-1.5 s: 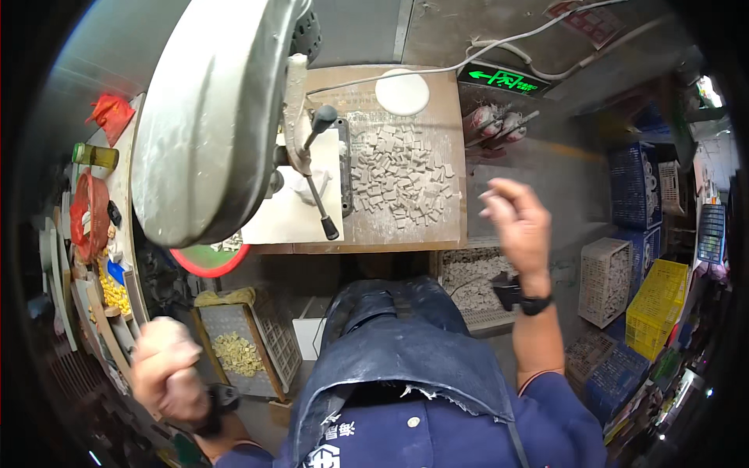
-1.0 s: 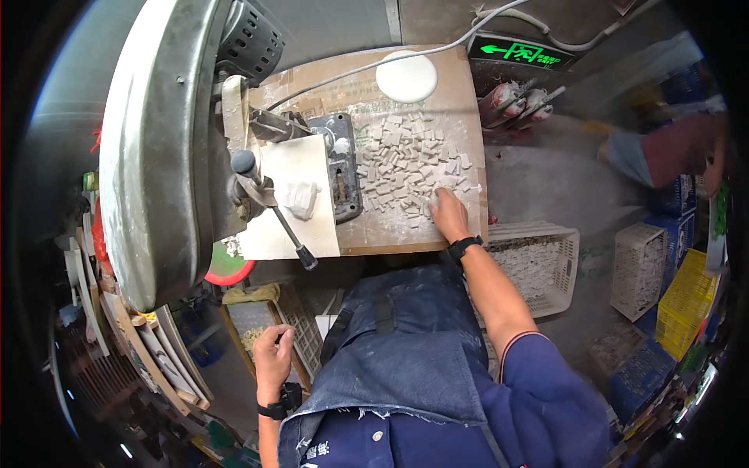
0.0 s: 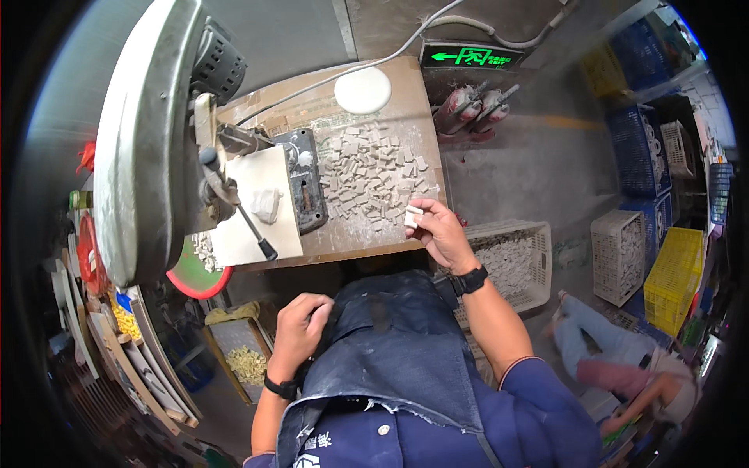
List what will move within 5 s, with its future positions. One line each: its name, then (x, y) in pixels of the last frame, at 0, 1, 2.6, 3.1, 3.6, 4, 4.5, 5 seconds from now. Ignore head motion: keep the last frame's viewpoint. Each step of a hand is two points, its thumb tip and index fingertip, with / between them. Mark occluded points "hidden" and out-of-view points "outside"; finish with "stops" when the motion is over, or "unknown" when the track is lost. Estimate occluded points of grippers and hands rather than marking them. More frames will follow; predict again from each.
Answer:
small white block: (413, 216) (309, 307) (254, 202) (252, 205) hidden hidden hidden hidden
drill press feed handle with black knobs: (235, 204) (235, 204) (262, 221) (259, 221) (258, 217) (253, 219) (234, 225) (222, 227)
left hand: (324, 306)/(326, 303) (308, 314)/(297, 295) (254, 209)/(250, 205) (248, 211)/(250, 212) (249, 208)/(250, 202) stops
right hand: (417, 214)/(411, 203) (309, 299)/(293, 283) (244, 115)/(247, 96) (243, 138)/(254, 94) (248, 142)/(263, 91) (247, 144)/(264, 96) (253, 166)/(253, 142) (263, 204)/(264, 186)

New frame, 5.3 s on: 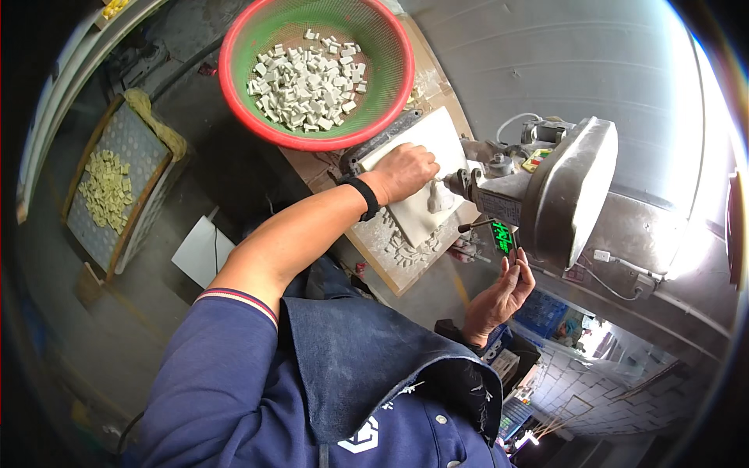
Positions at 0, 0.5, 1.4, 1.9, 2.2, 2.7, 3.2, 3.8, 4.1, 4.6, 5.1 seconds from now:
small white block: hidden hidden hidden hidden hidden hidden hidden (406, 233) (429, 263) (424, 274) (410, 253)
left hand: (424, 171)/(428, 173) (425, 171)/(428, 173) (426, 173)/(425, 173) (365, 88)/(366, 72) (377, 152)/(380, 145) (354, 187)/(361, 183) (283, 249)/(284, 244) (321, 270)/(321, 264) (404, 287)/(409, 279) (421, 281)/(425, 272) (409, 257)/(414, 247)
right hand: (519, 271)/(520, 260) (499, 272)/(501, 264) (550, 252)/(549, 240) (482, 234)/(461, 223) (460, 221)/(448, 217) (439, 199)/(443, 189) (399, 240)/(407, 233) (407, 233)/(408, 229) (438, 259)/(434, 256) (433, 274)/(425, 267) (412, 270)/(407, 261)

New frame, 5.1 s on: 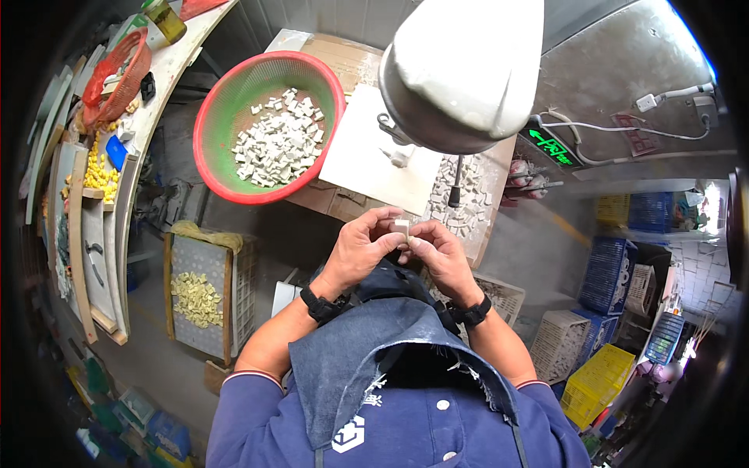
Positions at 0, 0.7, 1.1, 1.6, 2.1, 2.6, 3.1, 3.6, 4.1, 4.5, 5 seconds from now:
small white block: (401, 227) (373, 163) (373, 167) (391, 147) hidden hidden hidden hidden hidden hidden hidden
drill press feed handle with black knobs: (460, 166) (460, 166) (460, 166) (446, 167) stops
left hand: (398, 232)/(403, 220) (369, 170)/(367, 162) (369, 174)/(366, 164) (385, 151)/(384, 146) (385, 145)/(388, 145) (388, 143)/(390, 144) (389, 142)/(388, 145) (386, 143)/(385, 146) (390, 146)/(390, 149) stops
right hand: (412, 242)/(408, 235) (488, 208)/(484, 201) (546, 167)/(543, 156) (574, 120)/(556, 102) (553, 131)/(555, 107) (551, 130)/(554, 109) (550, 129)/(550, 109) (546, 126)/(545, 106) stops

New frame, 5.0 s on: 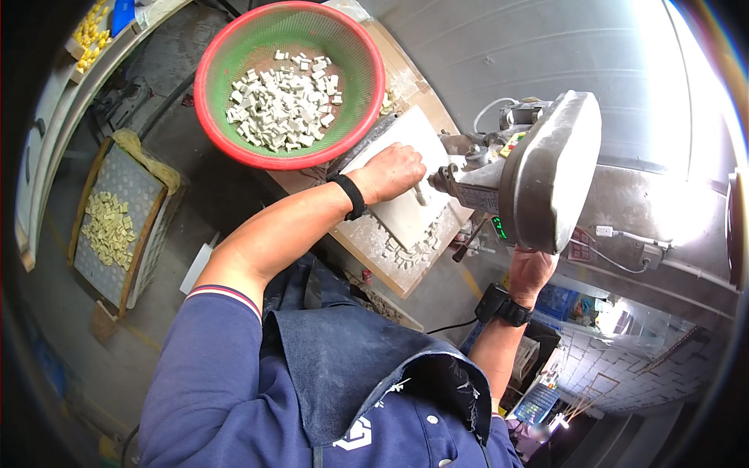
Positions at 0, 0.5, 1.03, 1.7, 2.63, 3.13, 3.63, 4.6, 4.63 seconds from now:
drill press feed handle with black knobs: (477, 229) (477, 229) (475, 229) (476, 224) (479, 215) (480, 214) (483, 213) (489, 218) (489, 218)
right hand: (547, 230)/(552, 212) (545, 234)/(552, 215) (545, 236)/(552, 219) (548, 244)/(551, 226) (529, 256)/(525, 250) (517, 261)/(512, 253) (507, 263)/(502, 254) (488, 265)/(487, 253) (487, 265)/(486, 253)

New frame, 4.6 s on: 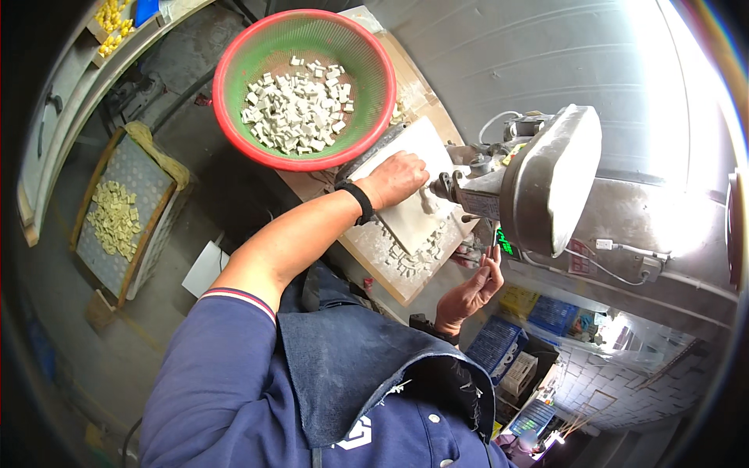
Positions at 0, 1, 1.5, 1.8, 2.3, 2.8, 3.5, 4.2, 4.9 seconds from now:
small white block: hidden hidden hidden hidden (396, 254) (416, 283) (411, 191) (423, 184) hidden
drill press feed handle with black knobs: (490, 223) (479, 240) (487, 231) (487, 231) (487, 231) (487, 231) (487, 231) (481, 234) (479, 233)
left hand: (416, 180)/(415, 181) (394, 170)/(392, 166) (282, 132)/(279, 118) (259, 213)/(257, 204) (295, 248)/(294, 241) (399, 289)/(410, 272) (404, 193)/(404, 184) (413, 180)/(413, 183) (413, 180)/(417, 180)
right hand: (487, 270)/(487, 259) (540, 253)/(534, 238) (406, 270)/(406, 267) (385, 257)/(394, 249) (390, 257)/(396, 255) (413, 290)/(427, 277) (498, 271)/(498, 261) (561, 247)/(554, 228) (551, 242)/(550, 221)

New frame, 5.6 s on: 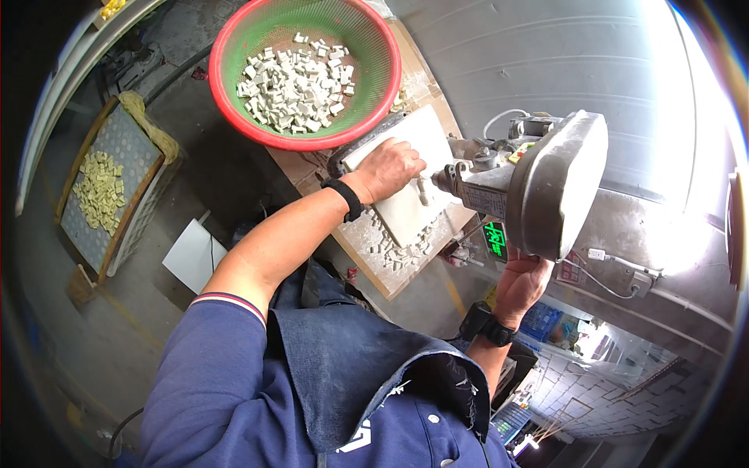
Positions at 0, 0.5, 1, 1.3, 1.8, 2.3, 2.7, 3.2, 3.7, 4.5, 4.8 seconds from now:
drill press feed handle with black knobs: (475, 229) (477, 225) (479, 221) (481, 220) (486, 219) (484, 219) (483, 219) (485, 218) (488, 220) (477, 232) (475, 231)
right hand: (550, 253)/(549, 232) (544, 257)/(544, 239) (532, 265)/(527, 254) (524, 270)/(517, 262) (511, 271)/(504, 261) (499, 272)/(494, 259) (494, 271)/(489, 257) (489, 272)/(486, 257) (485, 272)/(483, 257) (533, 245)/(541, 232) (527, 239)/(534, 227)

